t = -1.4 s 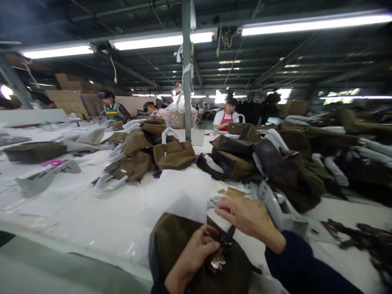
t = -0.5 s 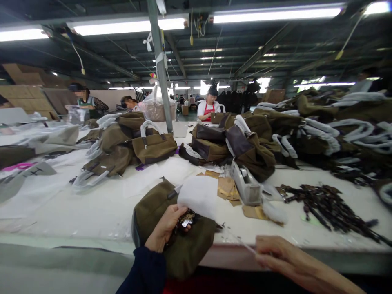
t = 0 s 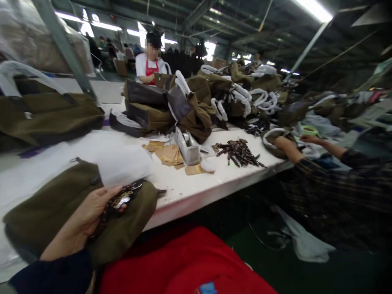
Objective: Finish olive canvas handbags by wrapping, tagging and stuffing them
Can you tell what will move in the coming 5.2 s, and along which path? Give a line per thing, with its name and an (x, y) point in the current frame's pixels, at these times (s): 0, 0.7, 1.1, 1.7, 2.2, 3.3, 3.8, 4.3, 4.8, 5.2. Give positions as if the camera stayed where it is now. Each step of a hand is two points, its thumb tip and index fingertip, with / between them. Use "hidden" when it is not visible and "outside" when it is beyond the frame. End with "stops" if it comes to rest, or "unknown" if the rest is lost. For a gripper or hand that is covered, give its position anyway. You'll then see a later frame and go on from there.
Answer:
olive canvas handbag: (80, 216) (92, 217) (97, 208) (63, 196) (117, 196) (93, 206) (91, 209) (92, 208) (87, 209) (89, 211)
white wrapping sheet: (122, 162) (121, 165) (129, 164) (120, 235) (105, 236) (117, 227) (116, 229) (114, 234) (125, 213) (111, 239)
brown and metal bag charm: (119, 203) (116, 204) (120, 199) (123, 189) (126, 180) (117, 206) (117, 215) (108, 214) (107, 215) (118, 208)
left hand: (126, 190)/(130, 188) (125, 187)/(131, 188) (121, 185)/(130, 188) (128, 176)/(127, 177) (133, 175)/(131, 175) (129, 188)/(124, 199) (133, 194)/(129, 197) (124, 198)/(125, 198) (122, 185)/(128, 199) (127, 194)/(125, 197)

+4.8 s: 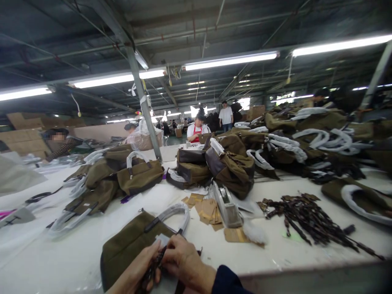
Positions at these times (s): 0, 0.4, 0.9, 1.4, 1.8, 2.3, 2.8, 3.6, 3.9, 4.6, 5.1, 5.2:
olive canvas handbag: (142, 257) (136, 262) (134, 261) (140, 258) (143, 254) (140, 257) (138, 261) (143, 263) (140, 259) (139, 255) stops
white wrapping sheet: (164, 274) outside outside (136, 283) (138, 280) (137, 291) outside (147, 282) (132, 288) outside stops
brown and metal bag charm: (152, 270) (160, 265) (162, 265) (155, 263) (155, 260) (166, 260) (166, 258) hidden hidden hidden hidden hidden
left hand: (166, 240)/(168, 256) (168, 251)/(166, 254) (158, 266)/(168, 251) (156, 267)/(161, 269) (160, 262)/(166, 254) (164, 275)/(170, 260) (159, 268)/(166, 262) (149, 277)/(160, 272) (154, 267)/(162, 252) (160, 275)/(168, 259) (159, 277)/(168, 262) (162, 276)/(170, 262)
right hand: (163, 267)/(163, 264) (173, 265)/(169, 256) (169, 256)/(168, 260) (166, 254)/(168, 255) (167, 255)/(167, 254) (174, 271)/(171, 268) (178, 269)/(182, 275) (165, 255)/(166, 255) (166, 256)/(166, 255) (163, 252)/(156, 249) (166, 254)/(169, 258) (168, 258)/(169, 261)

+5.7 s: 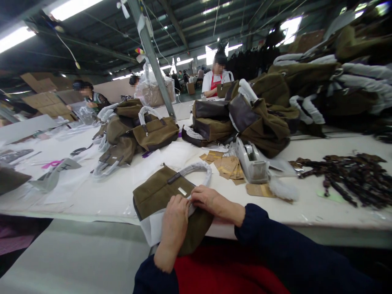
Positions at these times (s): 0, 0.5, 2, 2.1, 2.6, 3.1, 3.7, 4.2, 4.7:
white wrapping sheet: (162, 222) (165, 224) (176, 215) (177, 214) (178, 213) (169, 221) (166, 225) stops
left hand: (187, 203)/(191, 207) (187, 203)/(190, 204) (188, 215)/(194, 209) (188, 215)/(195, 211) (185, 215)/(194, 212) (185, 215)/(194, 209) (188, 216)/(195, 215) (187, 216)/(193, 215) (187, 213)/(193, 211)
right hand: (193, 205)/(192, 204) (197, 218)/(189, 207) (266, 162)/(261, 163) (268, 158)/(265, 162) (258, 158)/(261, 162) (249, 179)/(257, 186) (192, 202)/(195, 207) (196, 209)/(201, 212) (193, 206)/(187, 203)

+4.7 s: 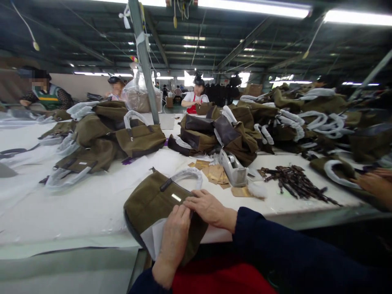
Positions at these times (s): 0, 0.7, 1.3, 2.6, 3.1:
white wrapping sheet: (164, 232) (170, 228) (165, 217) (168, 235) (170, 236)
left hand: (187, 216)/(193, 214) (169, 223)/(168, 219) (163, 212)/(162, 212) (154, 241)/(161, 241) (162, 249)/(168, 246)
right hand: (192, 209)/(185, 207) (176, 220)/(174, 211) (174, 206)/(175, 203) (176, 217)/(177, 217) (176, 223)/(176, 225)

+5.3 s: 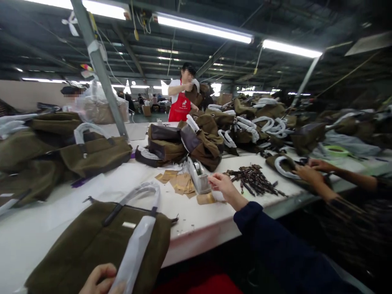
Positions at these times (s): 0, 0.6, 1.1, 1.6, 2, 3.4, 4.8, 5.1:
olive canvas handbag: (107, 253) (107, 253) (107, 253) (107, 253) (107, 253) (107, 253) (146, 246) (146, 248)
white wrapping sheet: hidden (129, 268) (130, 270) (126, 270) (127, 267) (137, 236) (161, 249) (160, 252)
right hand: (207, 178)/(210, 182) (168, 225)/(173, 228) (124, 277)/(141, 275) (141, 267)/(129, 261) (127, 279)/(121, 271) (188, 191)/(187, 193) (150, 197)/(148, 200) (146, 196)/(143, 200)

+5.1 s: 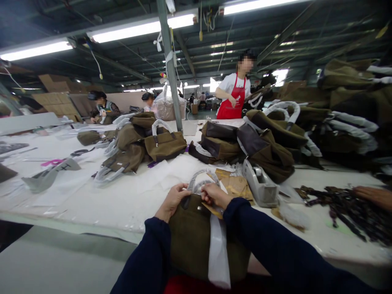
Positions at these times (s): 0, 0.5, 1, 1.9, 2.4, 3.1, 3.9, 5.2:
olive canvas handbag: (203, 240) (204, 241) (197, 224) (204, 247) (201, 248) (203, 247) (204, 250) (200, 248)
white wrapping sheet: (218, 252) (217, 257) (221, 235) (218, 257) (218, 257) (217, 257) (219, 257) (219, 267)
brown paper hang tag: (213, 210) (212, 213) (195, 221) (196, 218) (195, 217) (200, 218) (200, 213) (200, 213)
left hand: (193, 193)/(192, 189) (194, 194)/(192, 191) (192, 187)/(192, 189) (183, 191)/(180, 174) (192, 200)/(193, 200) (194, 203)/(195, 203) (188, 194)/(186, 198) (172, 206)/(167, 203)
right hand: (202, 190)/(200, 193) (196, 195)/(195, 199) (194, 201)/(190, 194) (188, 194)/(186, 186) (192, 185)/(193, 188) (196, 183)/(196, 186) (189, 195)/(190, 197) (199, 225)/(195, 205)

